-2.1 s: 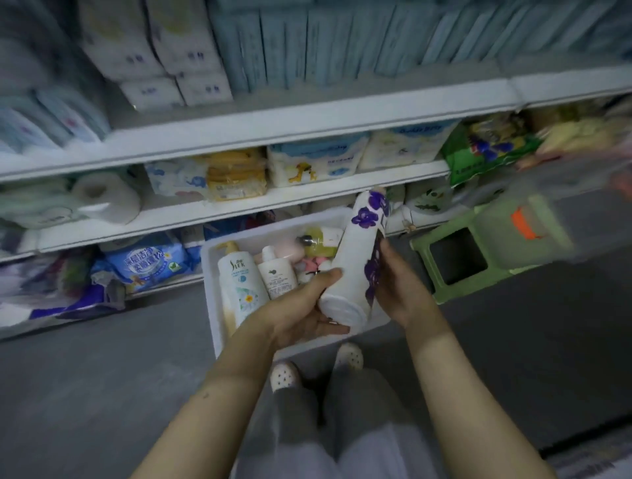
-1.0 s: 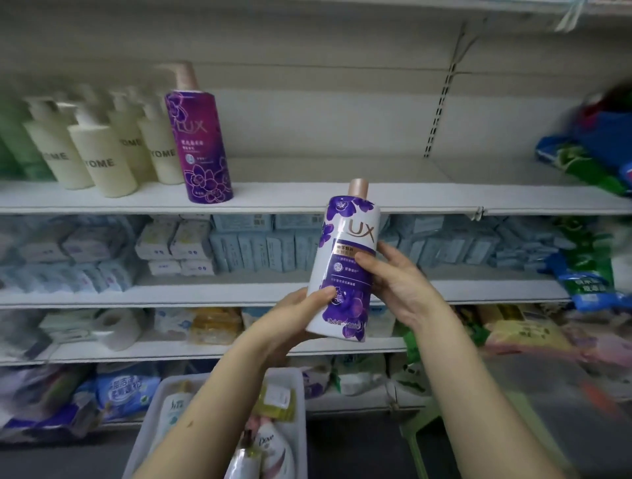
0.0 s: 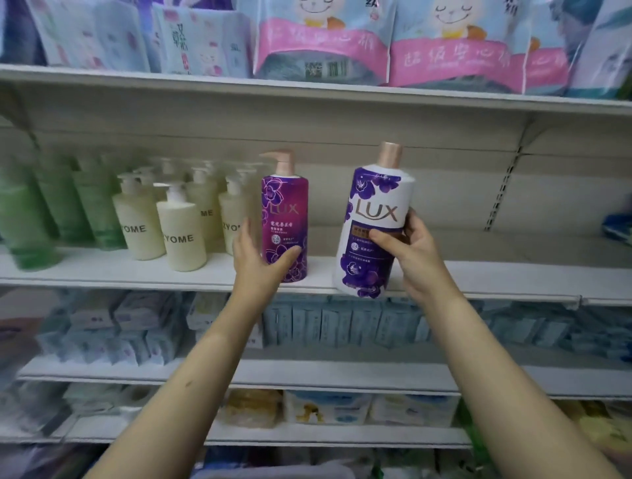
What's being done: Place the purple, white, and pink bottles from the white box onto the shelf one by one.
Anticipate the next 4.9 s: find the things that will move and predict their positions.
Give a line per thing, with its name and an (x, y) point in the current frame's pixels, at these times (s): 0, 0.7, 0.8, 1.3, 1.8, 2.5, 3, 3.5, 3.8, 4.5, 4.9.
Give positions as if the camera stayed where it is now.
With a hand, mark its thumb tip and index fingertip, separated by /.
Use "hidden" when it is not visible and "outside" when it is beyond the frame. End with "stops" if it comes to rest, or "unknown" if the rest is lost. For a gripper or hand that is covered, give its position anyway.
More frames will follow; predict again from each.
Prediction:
white and purple LUX bottle: (373, 229) (348, 224) (349, 224) (348, 212) (342, 195) (341, 188) stops
left hand: (299, 247)/(247, 217) (290, 253)/(288, 234) (291, 252)/(289, 234) (284, 239)/(287, 233) (285, 237)/(285, 240) (284, 240)/(283, 242) (285, 238)/(278, 232) (269, 329)/(253, 304) (248, 470)/(234, 441) outside outside
right hand: (371, 236)/(384, 206) (341, 247)/(354, 216) (343, 248)/(356, 219) (342, 236)/(356, 208) (336, 217)/(347, 193) (338, 211)/(346, 187) (354, 222)/(368, 211) (354, 330)/(357, 313) outside/(330, 459) outside outside

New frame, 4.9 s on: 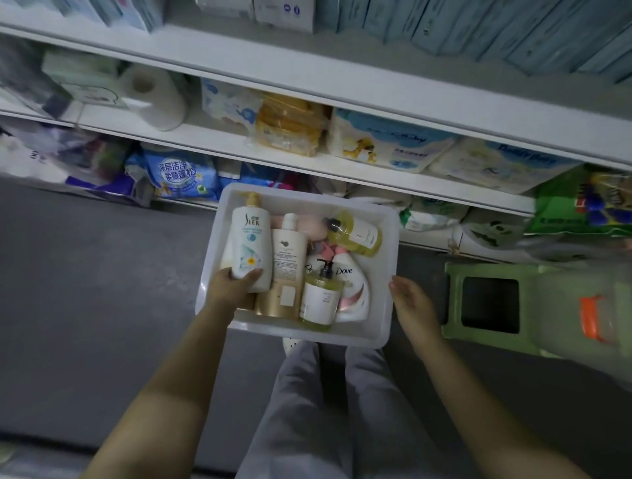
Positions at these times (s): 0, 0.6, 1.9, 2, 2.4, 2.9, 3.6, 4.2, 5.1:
white SLEK bottle with gold pump: (251, 247) (285, 275) hidden hidden hidden outside outside stops
left hand: (262, 272)/(251, 273) (296, 287)/(288, 281) unknown
right hand: (390, 283)/(391, 276) (381, 276)/(375, 276) unknown

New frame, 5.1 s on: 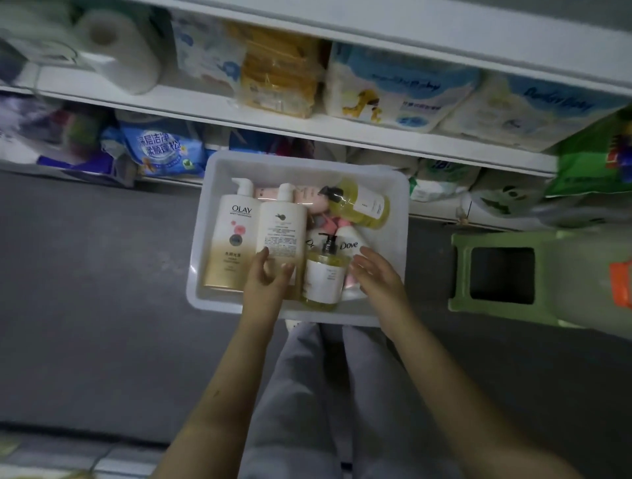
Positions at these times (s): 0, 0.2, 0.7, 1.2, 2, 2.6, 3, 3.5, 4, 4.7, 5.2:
Olay pump bottle with green leaf design: (280, 245) (280, 245) (285, 239) (287, 238) (319, 260) (580, 266) outside hidden hidden hidden hidden
left hand: (290, 264)/(268, 246) (293, 258)/(270, 242) (305, 257)/(262, 232) (308, 256)/(263, 233) (317, 265)/(315, 261) (588, 281)/(569, 249) unknown
right hand: (349, 266)/(358, 249) (342, 262)/(350, 248) (346, 256)/(354, 246) (365, 268)/(367, 261) (346, 261)/(344, 251) (616, 235)/(562, 187) outside unknown

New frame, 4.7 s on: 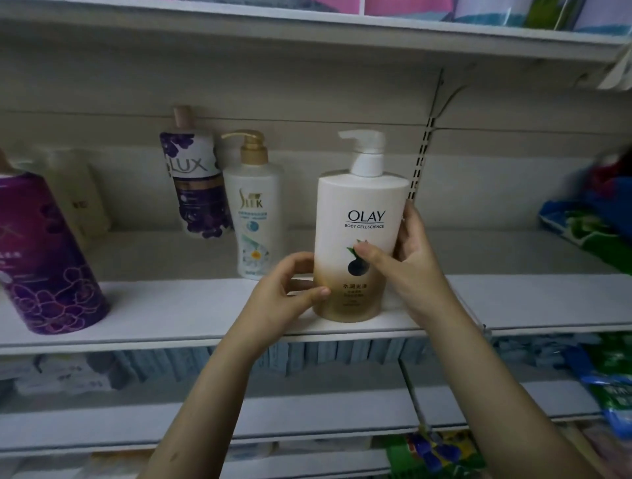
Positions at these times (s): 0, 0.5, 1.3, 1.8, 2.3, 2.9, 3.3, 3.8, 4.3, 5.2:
left hand: (327, 288)/(324, 258) (324, 288)/(323, 264) (324, 407)/(324, 369) outside outside outside outside outside outside outside
right hand: (356, 251)/(388, 195) (362, 292)/(368, 254) (441, 405)/(442, 345) outside outside outside outside outside outside outside

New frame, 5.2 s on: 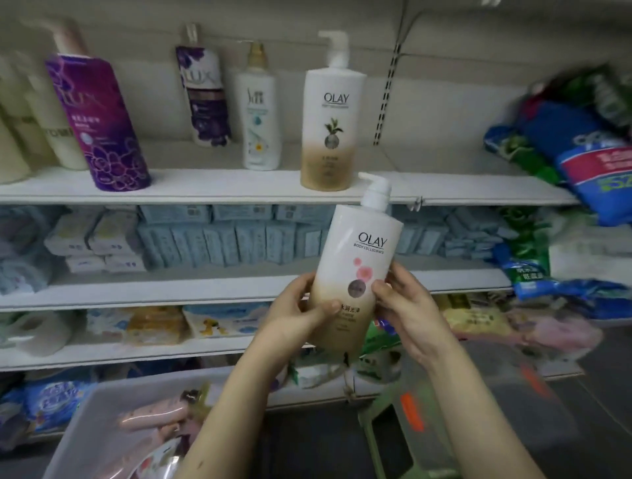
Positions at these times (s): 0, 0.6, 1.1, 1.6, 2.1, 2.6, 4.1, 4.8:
Olay pump bottle with pink flower design: (354, 281) (361, 156) (339, 130) (334, 136) (332, 129) stops
left hand: (339, 302)/(330, 275) (355, 189)/(341, 154) (331, 158)/(319, 120) (323, 162)/(315, 135) (322, 154)/(319, 129) (324, 163)/(301, 139) (30, 477)/(46, 461) (147, 471)/(150, 470)
right hand: (367, 282)/(370, 256) (383, 164)/(387, 123) (352, 142)/(363, 103) (345, 141)/(355, 105) (343, 136)/(353, 107) (362, 154)/(376, 130) (148, 453)/(157, 439) (182, 462)/(185, 464)

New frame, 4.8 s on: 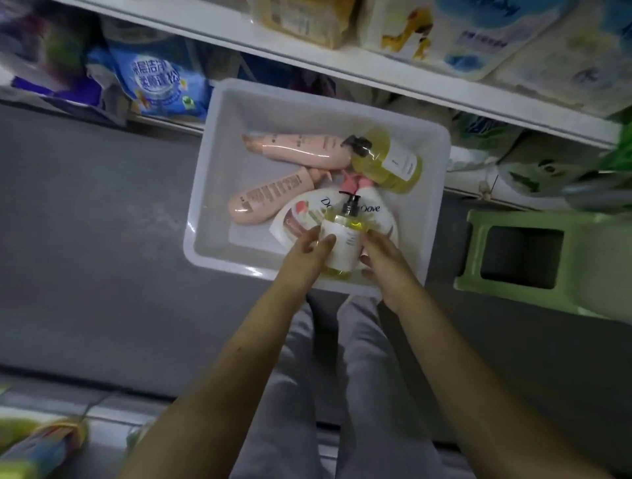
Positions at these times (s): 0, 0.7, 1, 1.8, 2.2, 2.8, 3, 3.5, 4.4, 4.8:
yellow bottle with black pump: (343, 242) (381, 246) outside hidden hidden hidden hidden hidden hidden hidden
left hand: (333, 234)/(322, 225) (360, 239)/(360, 216) (607, 308)/(608, 220) unknown
right hand: (362, 232)/(357, 230) (403, 243)/(388, 231) outside unknown

